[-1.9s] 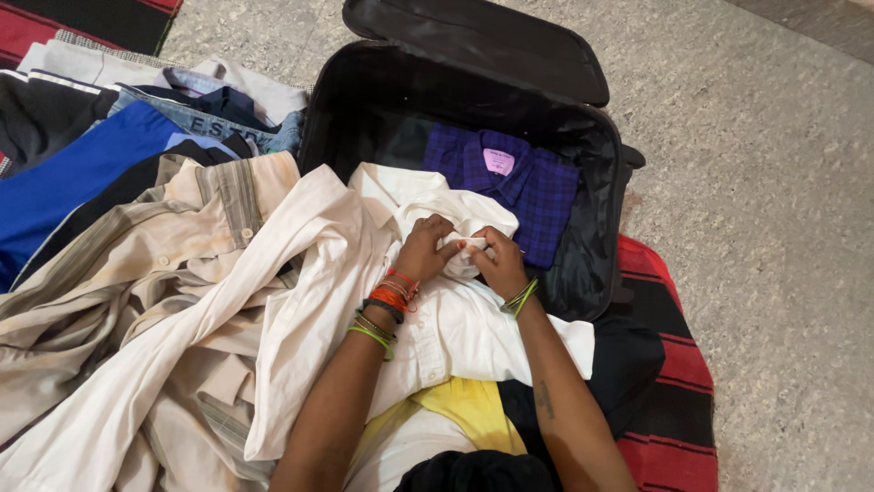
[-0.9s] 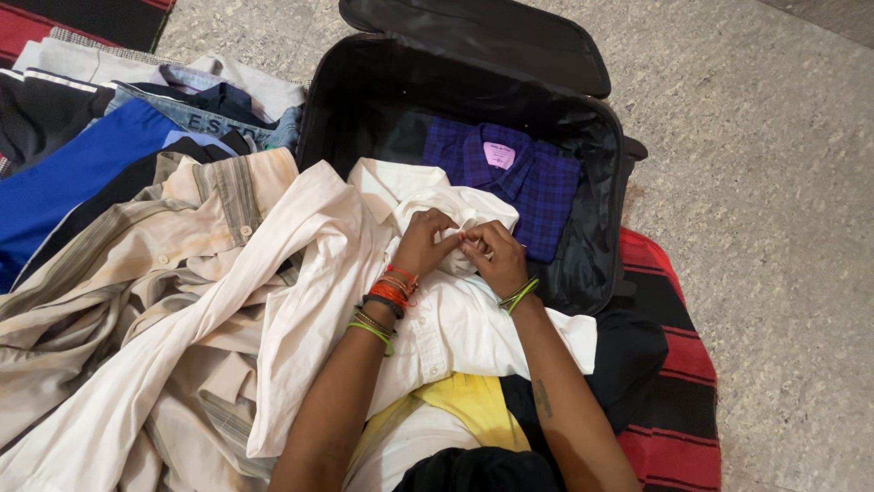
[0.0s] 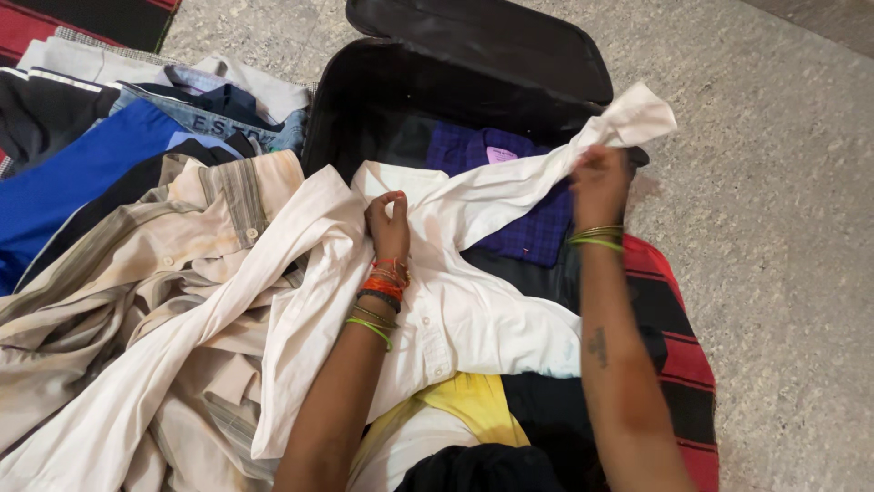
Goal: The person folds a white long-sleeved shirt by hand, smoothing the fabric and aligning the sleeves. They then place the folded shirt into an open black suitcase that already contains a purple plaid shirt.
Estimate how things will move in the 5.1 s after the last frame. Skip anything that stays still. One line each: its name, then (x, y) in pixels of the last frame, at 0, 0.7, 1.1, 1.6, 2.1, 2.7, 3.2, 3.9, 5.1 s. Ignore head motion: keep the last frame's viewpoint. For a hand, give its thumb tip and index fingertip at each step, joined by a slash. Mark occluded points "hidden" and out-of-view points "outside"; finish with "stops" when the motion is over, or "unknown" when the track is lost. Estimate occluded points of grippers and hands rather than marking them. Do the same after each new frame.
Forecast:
white long-sleeved shirt: (423, 287) (423, 290) (420, 288) (419, 275) (459, 190) (442, 248) (438, 213) (417, 211) (429, 232)
left hand: (402, 197)/(396, 196) (390, 195)/(391, 198) (384, 192)/(378, 192) (370, 188)/(360, 178) (396, 40)/outside (337, 285)/(300, 241) (270, 209)/(288, 208) (321, 244)/(330, 230) (127, 232)/(168, 204)
right hand: (575, 166)/(586, 155) (548, 193)/(552, 187) (482, 202)/(491, 180) (528, 192)/(536, 183) (590, 112)/(605, 92) (528, 281)/(551, 296) (614, 230)/(600, 218) (496, 288)/(505, 243) (702, 248)/(699, 209)

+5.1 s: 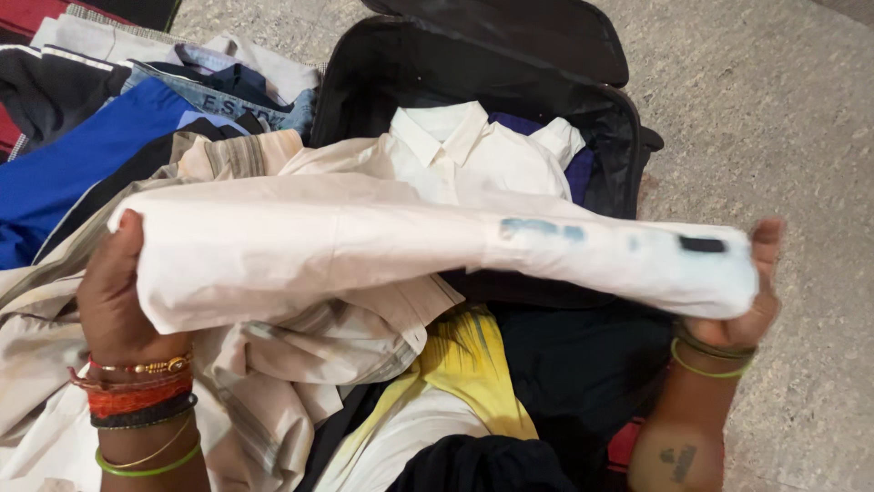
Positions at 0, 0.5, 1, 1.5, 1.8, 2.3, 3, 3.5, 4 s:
white long-sleeved shirt: (437, 225) (455, 217) (468, 221) (474, 220) (469, 232) (453, 279) (451, 277) (451, 279) (444, 269)
left hand: (135, 218)/(177, 191) (314, 248)/(316, 251) (440, 204)/(434, 182) (454, 185)/(456, 177) (353, 159)/(350, 122) (197, 409)/(191, 394) (326, 377)/(333, 361) (270, 256)/(248, 222) (162, 151)/(123, 118)
right hand: (716, 249)/(714, 209) (556, 295)/(549, 266) (570, 284)/(557, 277) (550, 305)/(545, 293) (620, 306)/(614, 294) (656, 377)/(646, 358) (411, 415)/(412, 409) (382, 415)/(361, 396) (378, 451)/(351, 425)

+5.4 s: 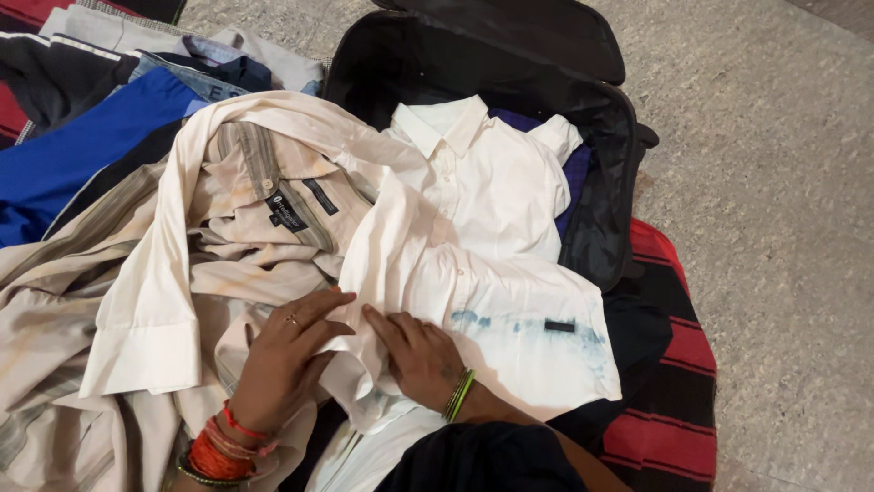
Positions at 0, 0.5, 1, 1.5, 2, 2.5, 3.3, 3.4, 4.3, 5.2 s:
white long-sleeved shirt: (444, 267) (441, 269) (446, 277) (440, 272) (449, 279) (441, 261) (433, 290) (431, 289) (403, 290) (335, 217)
left hand: (332, 356)/(345, 329) (324, 345)/(331, 321) (295, 427)/(302, 369) (420, 316)/(427, 274) (402, 307)/(395, 261) (373, 258)/(360, 216) (347, 342)/(348, 322) (351, 337)/(352, 321) (267, 297)/(235, 265) (236, 105)/(215, 77)
right hand: (389, 360)/(369, 305) (401, 352)/(383, 330) (432, 412)/(412, 385) (448, 292)/(448, 265) (486, 352)/(479, 336) (414, 325)/(403, 294) (428, 225)/(431, 215) (408, 215)/(412, 202) (509, 231)/(514, 220) (417, 360)/(425, 277)

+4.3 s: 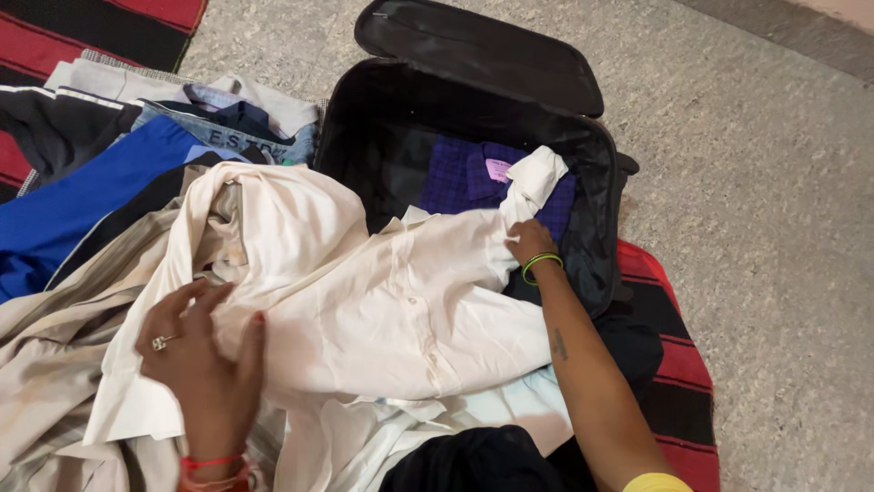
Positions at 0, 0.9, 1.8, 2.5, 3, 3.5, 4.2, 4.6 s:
white long-sleeved shirt: (403, 307) (332, 242) (461, 68) (389, 250) (388, 247) (378, 243) (369, 228) (384, 258)
left hand: (265, 321)/(233, 291) (230, 140)/(209, 116) (190, 66)/(164, 17) (270, 317)/(245, 291) (219, 309)/(214, 301) (204, 325)/(204, 316) (229, 315)/(212, 263) (172, 372)/(179, 350)
right hand: (504, 244)/(509, 234) (416, 377)/(421, 294) (714, 140)/(764, 78) (601, 332)/(596, 311) (623, 323)/(613, 312) (614, 328)/(618, 298) (596, 298)/(607, 296) (721, 306)/(712, 295)

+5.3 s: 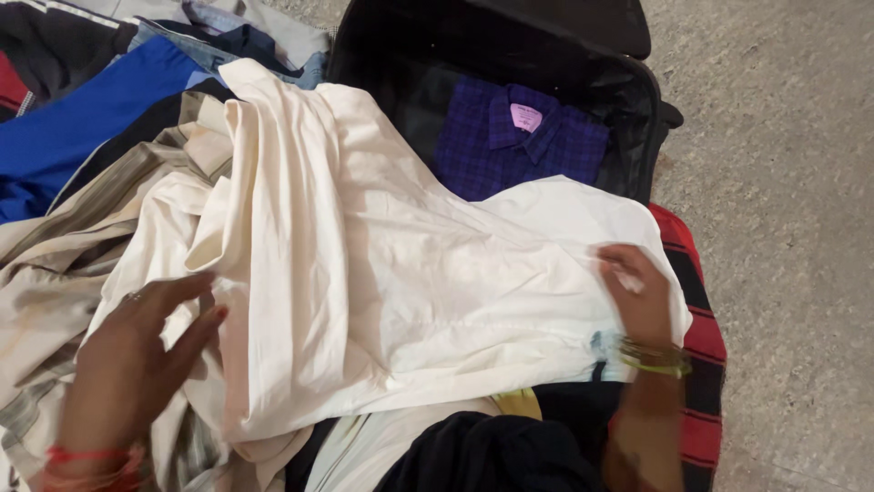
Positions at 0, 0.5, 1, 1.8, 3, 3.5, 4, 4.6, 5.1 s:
white long-sleeved shirt: (396, 280) (402, 294) (392, 266) (401, 282) (399, 268) (407, 267) (403, 255) (403, 271) (410, 288)
left hand: (221, 324)/(206, 285) (311, 373)/(294, 316) (264, 412)/(271, 398) (252, 397)/(258, 377) (208, 343)/(214, 331) (239, 352)/(242, 344) (206, 323)/(215, 317) (216, 372)/(211, 350) (300, 355)/(241, 298)
right hand: (597, 268)/(598, 256) (324, 158)/(319, 166) (688, 134)/(812, 76) (487, 226)/(493, 189) (669, 334)/(670, 325) (650, 303)/(660, 281) (665, 282)/(674, 266) (715, 327)/(717, 327) (623, 277)/(673, 249)

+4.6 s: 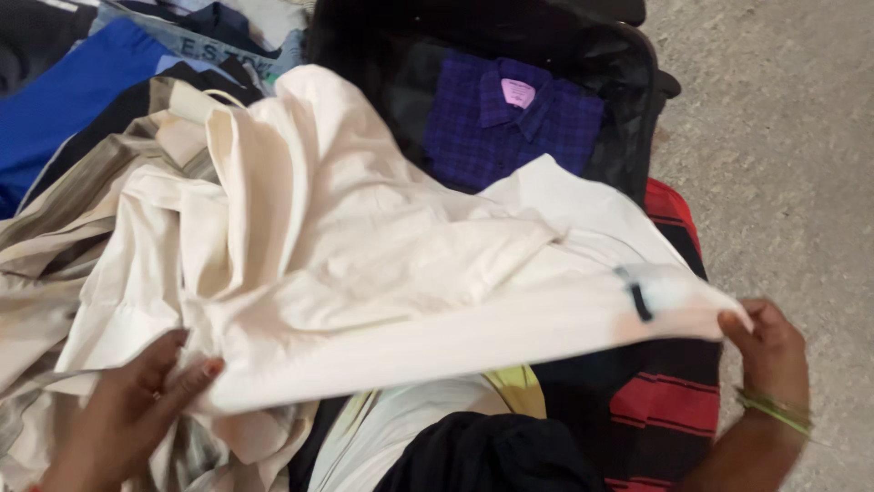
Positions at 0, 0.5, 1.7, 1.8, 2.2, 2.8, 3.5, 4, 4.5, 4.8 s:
white long-sleeved shirt: (396, 267) (402, 289) (426, 266) (423, 258) (431, 274) (425, 294) (423, 299) (425, 255) (414, 290) (410, 279)
left hand: (207, 375)/(201, 352) (289, 361)/(224, 306) outside outside (289, 142)/(258, 129) (207, 226)/(205, 208) (268, 40)/(254, 40) outside (167, 322)/(188, 291) (171, 262)/(185, 245)
right hand: (715, 316)/(716, 316) (622, 270)/(674, 241) (308, 337)/(280, 298) (306, 335)/(278, 297) (303, 332)/(276, 294) (458, 225)/(447, 201) (527, 190)/(518, 181) (599, 151)/(607, 144) (627, 206)/(638, 203) (627, 209)/(641, 214)

